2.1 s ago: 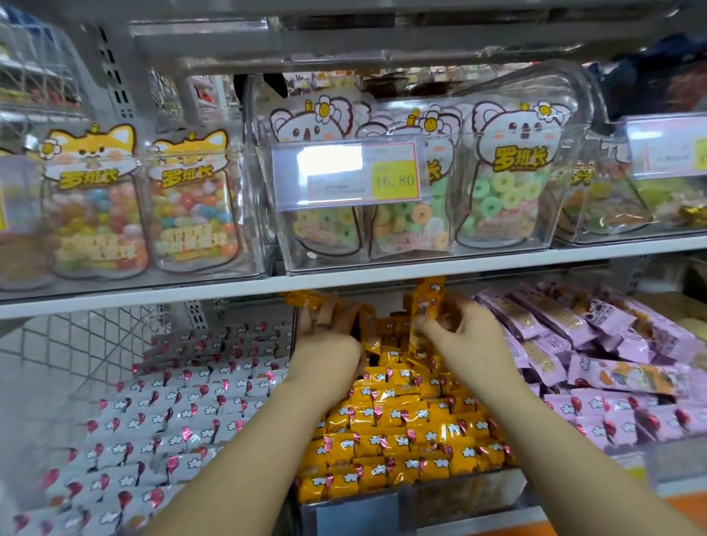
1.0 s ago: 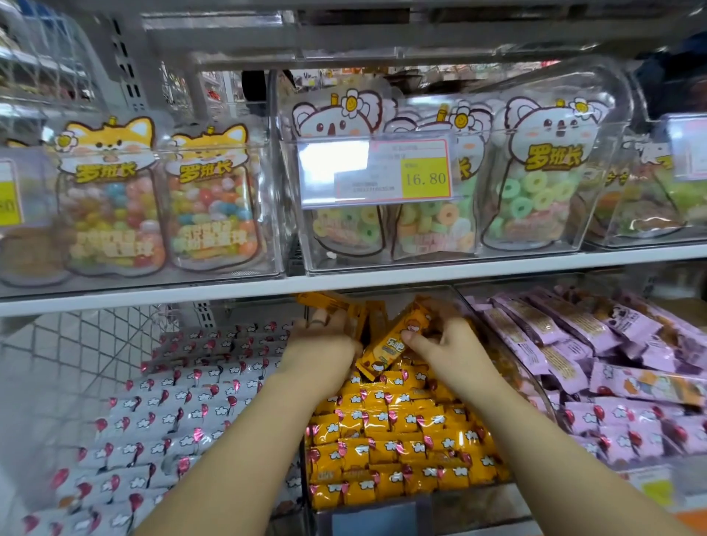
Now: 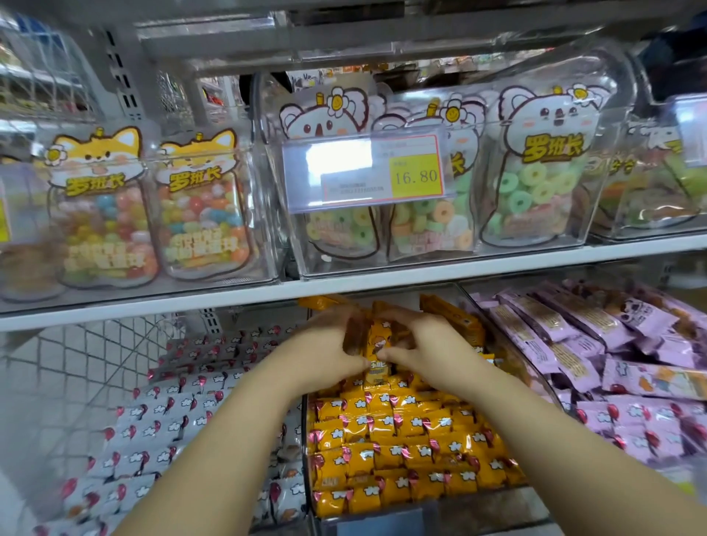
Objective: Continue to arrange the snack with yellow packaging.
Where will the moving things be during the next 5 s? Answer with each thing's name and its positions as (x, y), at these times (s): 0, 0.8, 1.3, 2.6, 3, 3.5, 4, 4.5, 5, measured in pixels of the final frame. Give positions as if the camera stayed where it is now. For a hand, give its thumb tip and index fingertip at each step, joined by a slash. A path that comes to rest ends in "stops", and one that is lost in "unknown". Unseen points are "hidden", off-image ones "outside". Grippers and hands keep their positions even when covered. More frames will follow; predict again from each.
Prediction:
yellow snack packet: (361, 327) (361, 327) (361, 327) (361, 327) (361, 327) (363, 327) (366, 336) (446, 380) (401, 348)
yellow snack packet: (386, 325) (386, 325) (386, 325) (386, 325) (386, 325) (389, 329) (426, 336) (453, 356) (425, 333)
left hand: (374, 355)/(369, 312) (372, 340)/(363, 304) (380, 365)/(377, 353) (434, 386)/(432, 369) (395, 339)/(405, 327) (371, 360)/(371, 326) (360, 335)/(362, 307) (407, 335)/(421, 341) (331, 350)/(328, 335)
right hand: (374, 351)/(366, 311) (399, 374)/(404, 373) (417, 368)/(409, 356) (471, 364)/(437, 354) (460, 345)/(431, 336) (394, 363)/(365, 318) (431, 356)/(413, 325) (464, 382)/(468, 329) (415, 342)/(430, 321)

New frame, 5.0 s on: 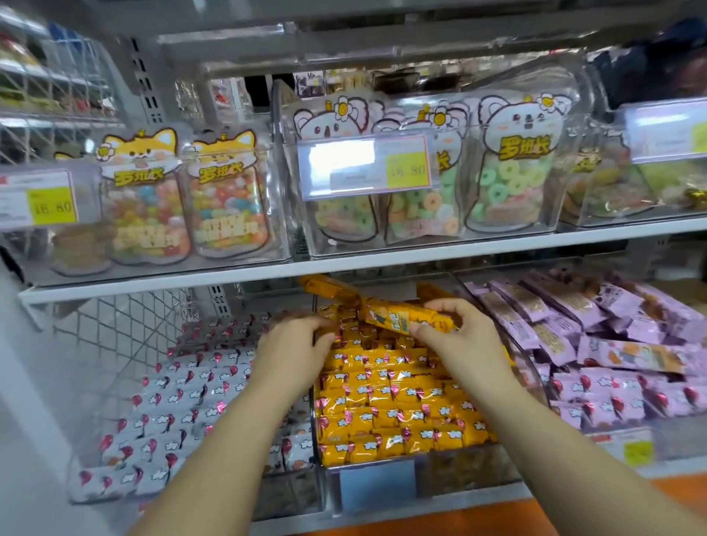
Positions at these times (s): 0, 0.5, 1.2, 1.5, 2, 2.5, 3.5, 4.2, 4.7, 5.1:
yellow snack packet: (395, 319) (334, 306) (354, 308) (369, 319) hidden hidden hidden hidden hidden hidden
yellow snack packet: (420, 315) (479, 343) (479, 343) (479, 343) (479, 343) (453, 332) (510, 327) (500, 331) (465, 335) (458, 354)
yellow snack packet: (435, 294) (435, 294) (435, 294) (435, 294) (435, 294) (435, 294) (451, 300) (425, 327) (444, 383) (457, 396)
left hand: (335, 328)/(332, 315) (340, 302)/(320, 285) (346, 301)/(338, 276) (370, 313)/(370, 291) (363, 336)/(372, 332) (418, 352)/(419, 325) (446, 319)/(450, 299) (445, 327)/(447, 319) (448, 397)/(457, 366) (440, 344)/(423, 292)
right hand: (409, 319)/(423, 301) (368, 330)/(371, 310) (400, 329)/(394, 335) (396, 331)/(387, 335) (395, 334)/(387, 341) (442, 333)/(431, 305) (513, 318)/(511, 300) (500, 318)/(499, 301) (464, 351)/(469, 297) (472, 332)/(463, 329)

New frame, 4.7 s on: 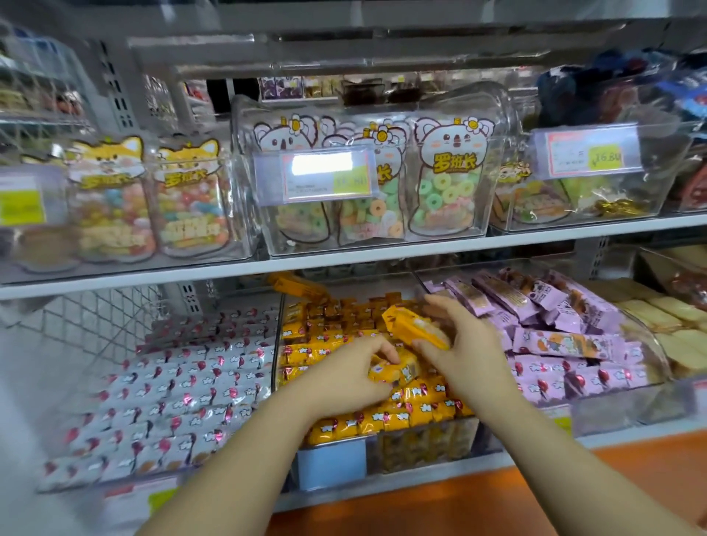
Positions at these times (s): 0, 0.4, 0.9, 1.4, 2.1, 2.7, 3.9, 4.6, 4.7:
yellow snack packet: (418, 328) (409, 344) (401, 325) (376, 296) (394, 282) (392, 283) hidden hidden hidden
yellow snack packet: (394, 370) (407, 382) stops
left hand: (397, 383)/(406, 355) (390, 335)/(377, 289) (381, 344)/(377, 303) (383, 297)/(377, 277) (407, 283)/(397, 275) (402, 277)/(388, 272) (394, 301)/(408, 285) (392, 326)/(403, 313) (394, 335)/(407, 322)
right hand: (413, 342)/(418, 293) (418, 324)/(411, 322) (413, 336)/(422, 310) (435, 310)/(429, 296) (429, 285)/(425, 279) (424, 286)/(424, 283) (428, 289)/(423, 288) (438, 331)/(403, 330) (448, 349)/(404, 344)

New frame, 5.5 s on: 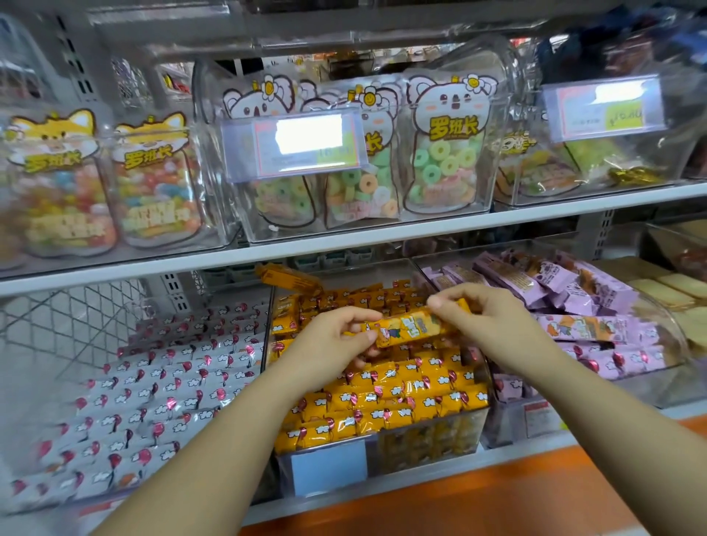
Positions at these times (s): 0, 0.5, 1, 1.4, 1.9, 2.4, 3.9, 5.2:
yellow snack packet: (407, 326) (393, 325) (342, 290) (367, 267) (382, 259) (387, 256) hidden hidden
left hand: (376, 330)/(385, 310) (379, 322)/(372, 307) (346, 290)/(337, 264) (369, 265)/(360, 242) (372, 265)/(370, 243) (368, 283)/(372, 282) (393, 285)/(398, 267) (297, 310)/(308, 290)
right hand: (429, 302)/(429, 303) (401, 336)/(404, 310) (403, 310)/(394, 290) (393, 279)/(384, 258) (386, 260)/(376, 250) (388, 256)/(382, 231) (420, 283)/(409, 271) (321, 341)/(312, 320)

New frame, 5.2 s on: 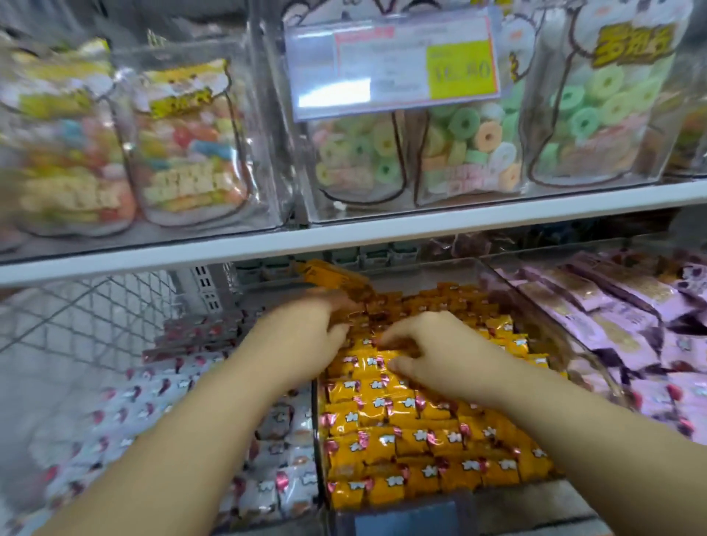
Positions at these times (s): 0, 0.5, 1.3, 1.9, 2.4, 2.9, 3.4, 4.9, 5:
yellow snack packet: (335, 277) (335, 277) (335, 277) (335, 277) (335, 277) (335, 277) (339, 286) (423, 278) (420, 275)
yellow snack packet: hidden (338, 332) (407, 302) (400, 286) (380, 290) hidden hidden hidden hidden
left hand: (351, 316)/(362, 292) (326, 327)/(338, 308) (374, 307)/(380, 265) (328, 309)/(342, 309) (322, 308)/(325, 316) (331, 295)/(334, 311) (327, 288)/(344, 292) (336, 294)/(344, 283) (334, 296)/(348, 287)
right hand: (381, 357)/(366, 329) (329, 342)/(315, 302) (442, 314)/(417, 292) (412, 278)/(406, 253) (379, 275)/(363, 266) (381, 311)/(368, 307) (347, 298)/(358, 274) (415, 276)/(434, 260) (416, 273)/(431, 259)

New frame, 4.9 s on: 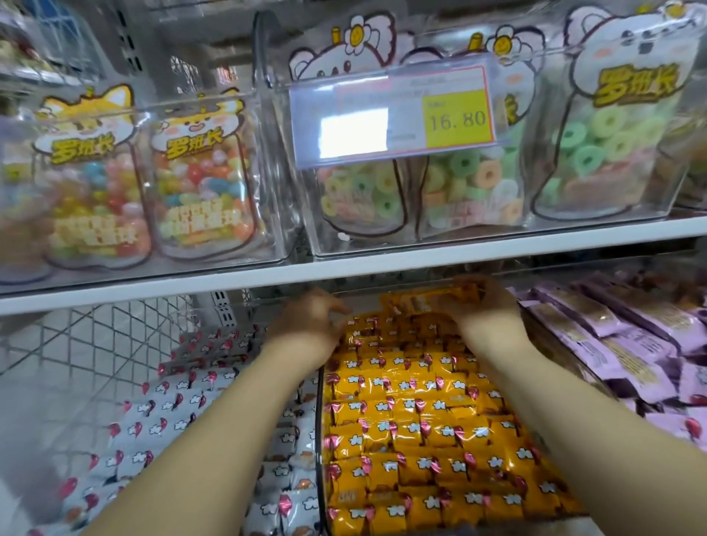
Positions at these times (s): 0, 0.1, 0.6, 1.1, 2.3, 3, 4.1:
yellow snack packet: (431, 300) (426, 294) (426, 294) (420, 296) (331, 319) hidden hidden
left hand: (345, 313)/(353, 301) (342, 314)/(357, 304) (337, 309)/(345, 315) (351, 319)/(367, 310) (323, 307)/(335, 287) (338, 320)/(336, 339) (399, 388)/(395, 338)
right hand: (423, 297)/(442, 280) (423, 294)/(440, 279) (427, 288)/(437, 283) (422, 287)/(429, 279) (337, 329)/(334, 309) (375, 332)/(357, 322) (401, 407)/(407, 344)

